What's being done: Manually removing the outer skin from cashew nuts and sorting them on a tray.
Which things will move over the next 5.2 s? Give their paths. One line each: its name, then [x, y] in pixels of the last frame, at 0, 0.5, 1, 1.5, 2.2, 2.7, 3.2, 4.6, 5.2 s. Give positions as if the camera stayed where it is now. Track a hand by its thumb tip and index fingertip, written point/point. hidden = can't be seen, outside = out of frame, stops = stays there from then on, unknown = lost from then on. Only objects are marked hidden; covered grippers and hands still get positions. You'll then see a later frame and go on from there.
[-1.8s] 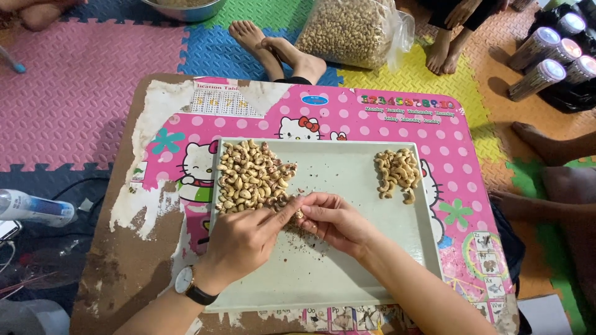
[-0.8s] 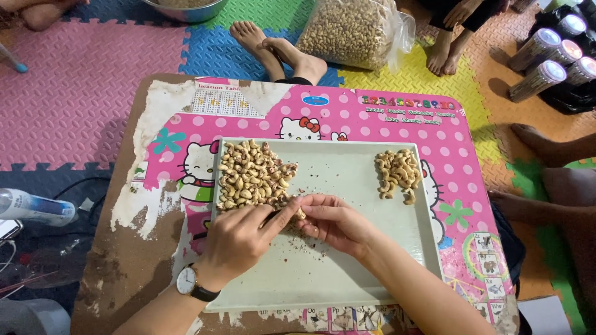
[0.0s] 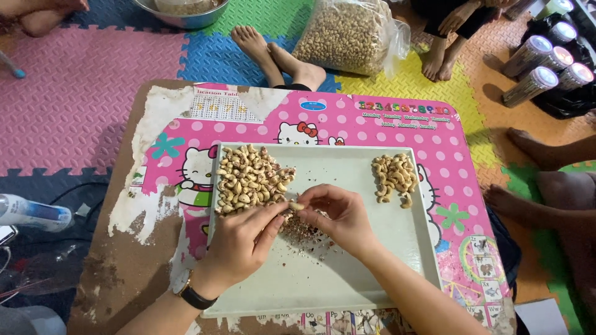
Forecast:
small black-handled peeling knife: [283, 213] [273, 228] [252, 237] [254, 237] [249, 240] [257, 250] [266, 247] [258, 238] [248, 237]
cashew nut: [297, 207] [330, 219] [308, 228] [307, 230] [380, 182] [393, 155] hidden hidden hidden
left hand: [279, 222]/[286, 202] [285, 235]/[297, 219] [283, 239]/[307, 216] [286, 239]/[310, 218] [291, 239]/[290, 231] [295, 256]/[288, 256] [295, 252]/[292, 245] [281, 230]/[297, 198] [279, 232]/[301, 203]
right hand: [303, 218]/[302, 202] [332, 230]/[332, 217] [314, 233]/[309, 218] [313, 232]/[310, 223] [378, 189]/[377, 177] [399, 157]/[397, 149] [283, 158]/[279, 157] [309, 213]/[299, 205] [306, 221]/[300, 214]

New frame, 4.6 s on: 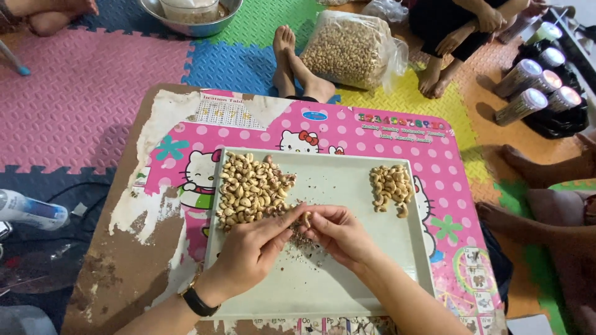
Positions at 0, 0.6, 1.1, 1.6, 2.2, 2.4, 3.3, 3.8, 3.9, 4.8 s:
small black-handled peeling knife: [265, 241] [255, 240] stops
left hand: [288, 234]/[305, 203] [286, 237]/[308, 208] [282, 234]/[308, 208] [278, 231]/[302, 208] [276, 233]/[301, 207] [274, 228]/[298, 206] [285, 234]/[303, 209] [281, 234]/[301, 209] [277, 233]/[299, 209] [273, 233]/[299, 208]
right hand: [313, 219]/[304, 211] [311, 227]/[305, 220] [309, 227]/[304, 217] [310, 226]/[303, 217] [309, 227]/[302, 219] [310, 227]/[301, 218] [309, 232]/[307, 219] stops

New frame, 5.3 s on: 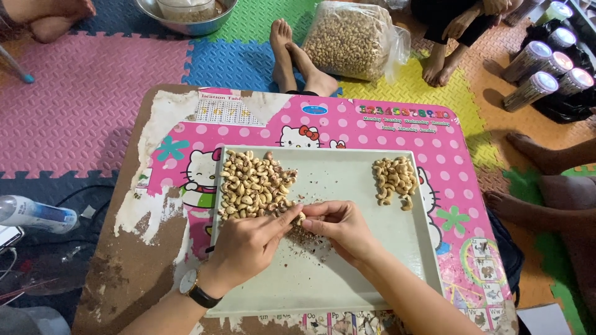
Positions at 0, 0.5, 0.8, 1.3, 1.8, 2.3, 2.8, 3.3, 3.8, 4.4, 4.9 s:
small black-handled peeling knife: [253, 235] [258, 235] [271, 225] [260, 238] stops
left hand: [281, 227]/[300, 202] [281, 225]/[299, 202] [285, 225]/[284, 218] [286, 230]/[301, 199] [286, 228]/[300, 196] [276, 226]/[299, 197] [287, 229]/[302, 196] [279, 224]/[300, 198] stops
right hand: [308, 227]/[306, 215] [307, 227]/[298, 204] [310, 219]/[301, 208] [312, 223]/[308, 207] [309, 228]/[307, 213] [307, 228]/[305, 214] [304, 232]/[303, 214] [302, 231]/[304, 218] [301, 231]/[305, 220] [306, 228]/[303, 215] [305, 231]/[305, 220]

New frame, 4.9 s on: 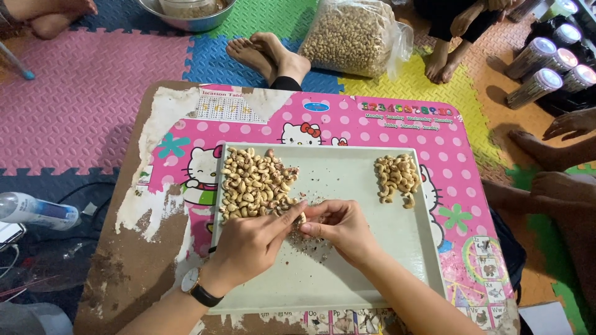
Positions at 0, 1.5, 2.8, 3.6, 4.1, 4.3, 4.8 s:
small black-handled peeling knife: [256, 235] [257, 234] [260, 240] [276, 251] [268, 247] [251, 230] [263, 229]
cashew nut: [302, 218] [302, 216] [402, 160] hidden hidden hidden hidden
cashew nut: hidden hidden hidden hidden hidden [283, 175] [303, 201]
left hand: [285, 224]/[302, 199] [280, 223]/[300, 197] [297, 233]/[296, 227] [298, 259]/[308, 247] [303, 253]/[302, 245] [276, 221]/[282, 207] [283, 223]/[296, 192]
right hand: [306, 229]/[306, 219] [306, 224]/[304, 218] [403, 175]/[402, 160] [264, 148]/[252, 144] [263, 149]/[257, 144] [292, 182]/[281, 170] [311, 211]/[301, 197]

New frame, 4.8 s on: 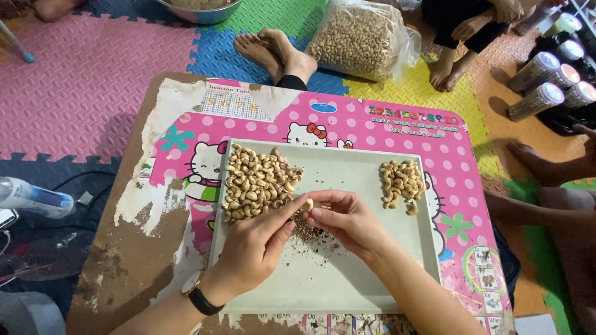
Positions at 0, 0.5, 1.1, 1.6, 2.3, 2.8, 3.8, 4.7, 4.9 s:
small black-handled peeling knife: [270, 232] [270, 234] [262, 233] [257, 232] [263, 234] [260, 233] [262, 237] [258, 232] [258, 232]
right hand: [316, 214]/[306, 199] [310, 225]/[306, 206] [307, 227]/[311, 216] [306, 225]/[310, 217] [305, 226]/[309, 219] [305, 225]/[309, 218] [305, 226]/[308, 216] stops

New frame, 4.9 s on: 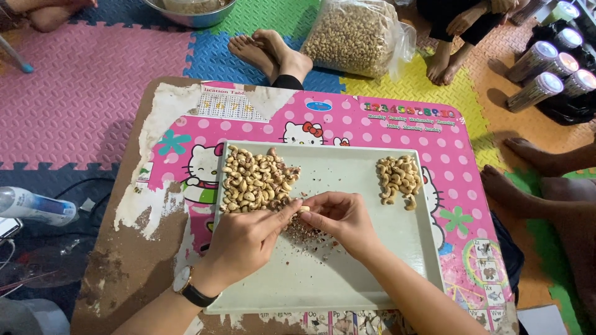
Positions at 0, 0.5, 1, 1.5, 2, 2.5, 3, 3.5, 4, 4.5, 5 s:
small black-handled peeling knife: [253, 230] [258, 232] [254, 230] [277, 215] [255, 231] [255, 227] [272, 221] [278, 217] [262, 241] [266, 245] [264, 248]
cashew nut: [304, 209] [301, 210] [303, 210] [300, 209] [302, 209] [302, 211] [298, 210] [295, 214] [400, 167] hidden hidden
left hand: [276, 223]/[298, 198] [276, 225]/[301, 199] [275, 225]/[301, 199] [278, 216]/[283, 208] [280, 223]/[300, 196] [271, 221]/[299, 198] [283, 219]/[289, 198] [283, 217]/[292, 192] [299, 240]/[304, 222] [298, 249]/[299, 237] [297, 254]/[298, 244]
right hand: [305, 220]/[304, 209] [305, 219]/[301, 208] [305, 218]/[302, 210] [309, 214]/[301, 206] [309, 214]/[301, 207] [308, 211]/[301, 210] [307, 218]/[302, 204] [302, 221]/[301, 214] [404, 179]/[403, 167] [280, 163]/[271, 155] [250, 149]/[251, 145]

